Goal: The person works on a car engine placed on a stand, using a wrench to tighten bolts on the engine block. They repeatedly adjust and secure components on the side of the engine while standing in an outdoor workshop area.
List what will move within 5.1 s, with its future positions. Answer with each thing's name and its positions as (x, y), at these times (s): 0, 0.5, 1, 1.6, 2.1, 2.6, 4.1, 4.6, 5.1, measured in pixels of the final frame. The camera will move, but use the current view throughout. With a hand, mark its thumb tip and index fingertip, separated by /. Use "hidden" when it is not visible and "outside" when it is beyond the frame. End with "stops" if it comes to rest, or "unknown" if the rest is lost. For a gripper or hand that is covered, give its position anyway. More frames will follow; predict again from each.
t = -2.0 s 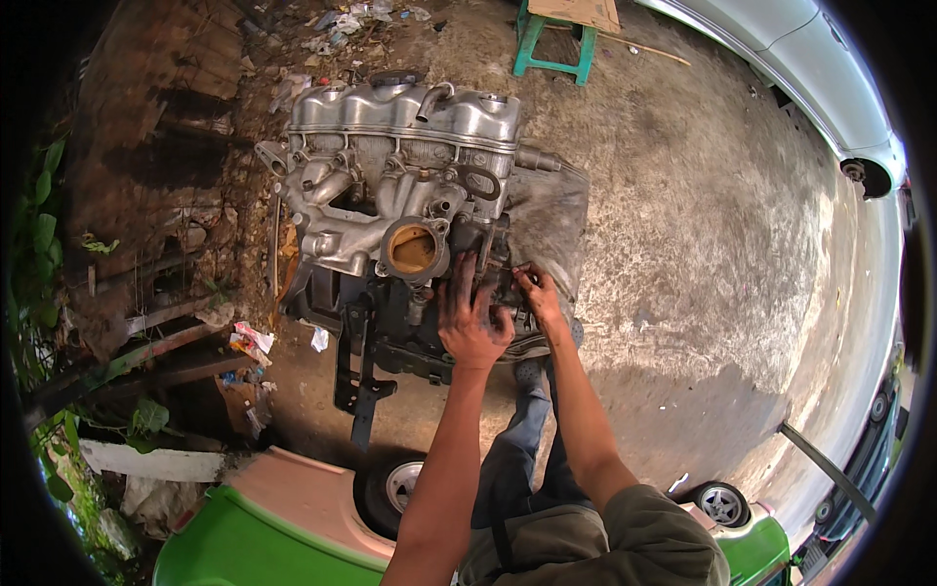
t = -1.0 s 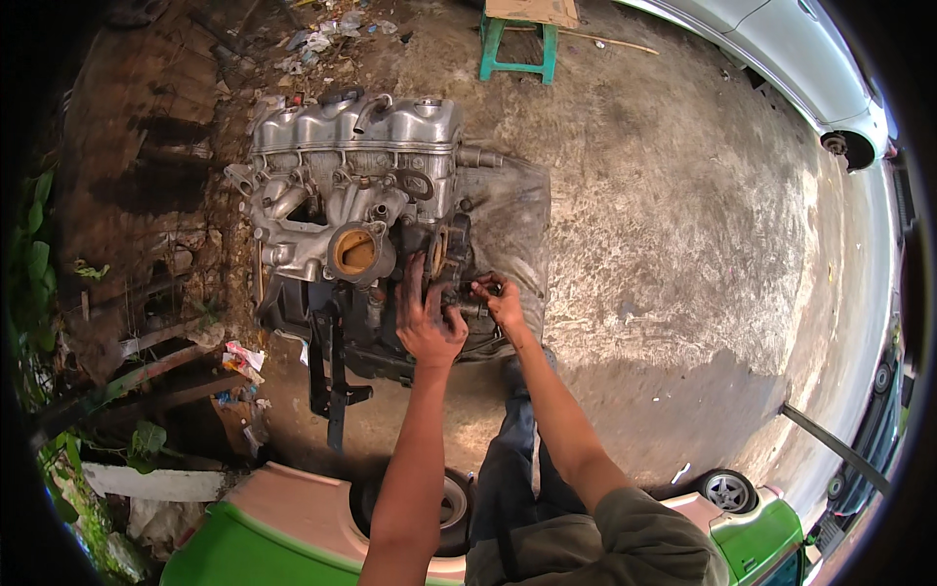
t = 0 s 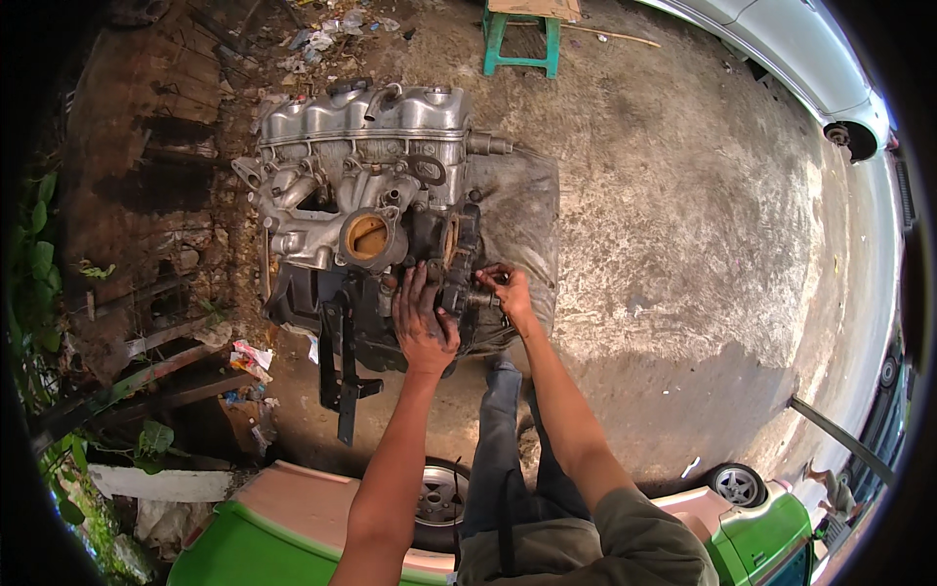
right hand: (478, 274)/(480, 274) (485, 270)/(480, 272) (491, 273)/(484, 266) (478, 267)/(481, 269) (482, 266)/(480, 270) (477, 269)/(479, 270) (500, 301)/(488, 272) (487, 298)/(483, 275) (497, 311)/(486, 280)

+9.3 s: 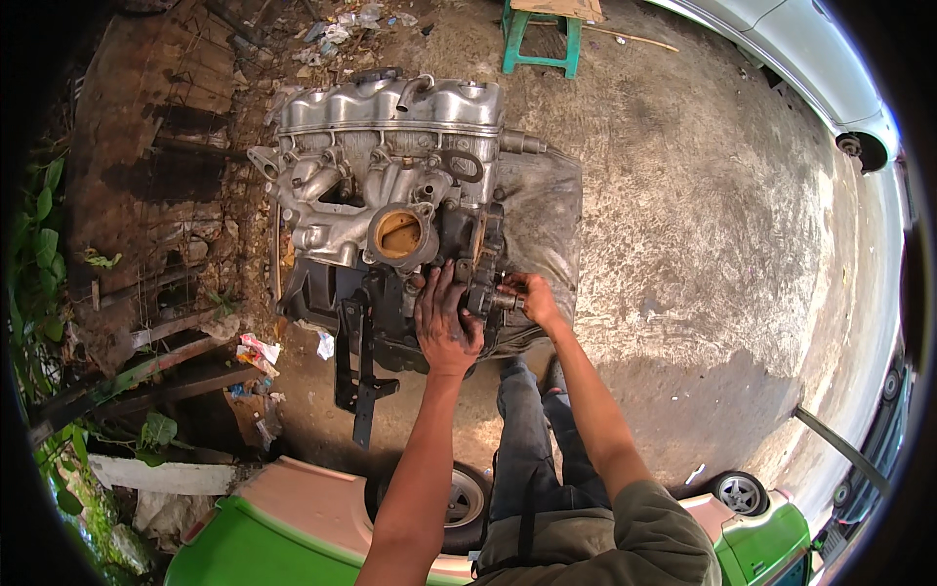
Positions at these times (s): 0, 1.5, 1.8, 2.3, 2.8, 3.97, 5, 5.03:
left hand: (462, 307)/(458, 282) (464, 308)/(458, 283) (460, 308)/(461, 282) (464, 307)/(457, 283) (460, 308)/(459, 283) (463, 307)/(458, 283) (424, 305)/(392, 281) (425, 302)/(393, 280)
right hand: (524, 305)/(505, 284) (526, 304)/(507, 278) (501, 287)/(507, 279) (504, 282)/(502, 284) (510, 281)/(510, 285) (506, 290)/(504, 280) (516, 286)/(513, 278) (518, 289)/(513, 276)

